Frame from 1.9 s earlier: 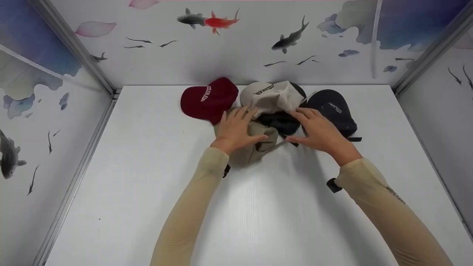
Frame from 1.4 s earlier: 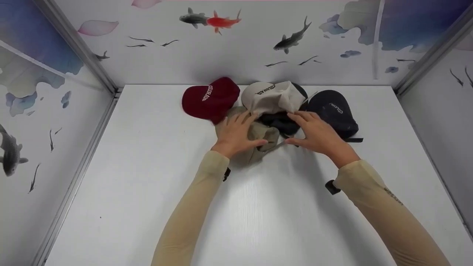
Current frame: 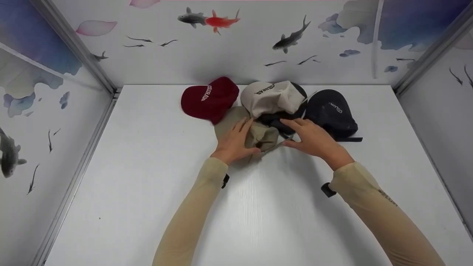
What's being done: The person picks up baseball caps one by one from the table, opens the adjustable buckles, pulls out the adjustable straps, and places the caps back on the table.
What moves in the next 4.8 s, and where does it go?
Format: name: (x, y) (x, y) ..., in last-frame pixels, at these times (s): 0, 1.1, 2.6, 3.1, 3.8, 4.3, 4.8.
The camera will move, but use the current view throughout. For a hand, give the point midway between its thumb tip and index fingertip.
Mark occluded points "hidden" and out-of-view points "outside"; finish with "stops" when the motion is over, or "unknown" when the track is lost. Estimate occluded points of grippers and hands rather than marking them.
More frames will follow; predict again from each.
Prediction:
khaki baseball cap: (251, 136) (251, 136) (259, 143) (263, 145) (265, 146) (266, 148) (268, 149)
right hand: (285, 133) (285, 135) (277, 141) (283, 143) (284, 140) (288, 141) (290, 141)

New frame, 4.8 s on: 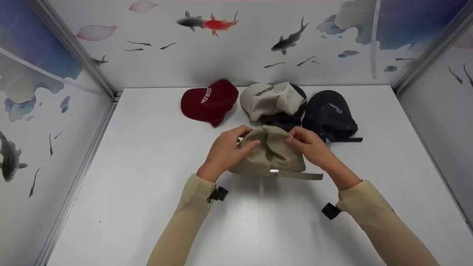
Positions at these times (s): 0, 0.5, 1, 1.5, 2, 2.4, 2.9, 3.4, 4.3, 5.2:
left hand: (261, 139) (264, 149) (261, 151) (254, 148) (252, 145) (250, 146) (252, 143) (256, 141) (254, 143) (252, 143)
right hand: (290, 142) (292, 142) (291, 140) (285, 139) (280, 149) (282, 148) (286, 150) (287, 145) (278, 146) (286, 144)

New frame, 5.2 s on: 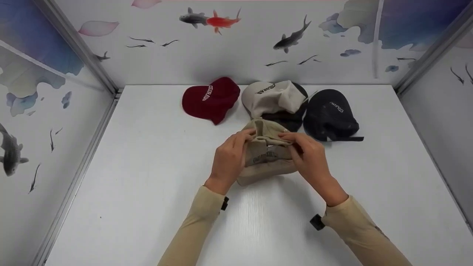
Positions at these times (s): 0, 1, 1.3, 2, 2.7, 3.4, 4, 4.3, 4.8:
khaki baseball cap: (267, 151) (266, 173) (267, 173) (270, 164) (276, 158) (265, 127) stops
left hand: (254, 140) (251, 138) (253, 138) (264, 135) (270, 135) (270, 134) stops
right hand: (288, 141) (288, 140) (283, 144) (285, 140) (286, 140) (278, 140) stops

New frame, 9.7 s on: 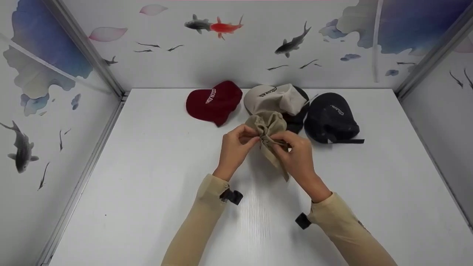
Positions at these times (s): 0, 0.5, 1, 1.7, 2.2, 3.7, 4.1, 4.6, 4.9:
left hand: (262, 137) (258, 135) (255, 134) (264, 137) (265, 140) (254, 135) (269, 137) (274, 140) (273, 140)
right hand: (274, 141) (275, 142) (277, 143) (279, 142) (278, 142) (284, 143) stops

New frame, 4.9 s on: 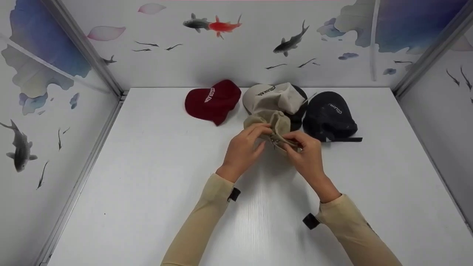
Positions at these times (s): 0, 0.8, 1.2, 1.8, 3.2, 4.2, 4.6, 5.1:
left hand: (271, 138) (273, 137) (273, 136) (269, 140) (251, 127) (256, 125) (261, 122) (277, 124)
right hand: (284, 141) (285, 140) (285, 141) (285, 143) (297, 144) (295, 145) (295, 145) (291, 148)

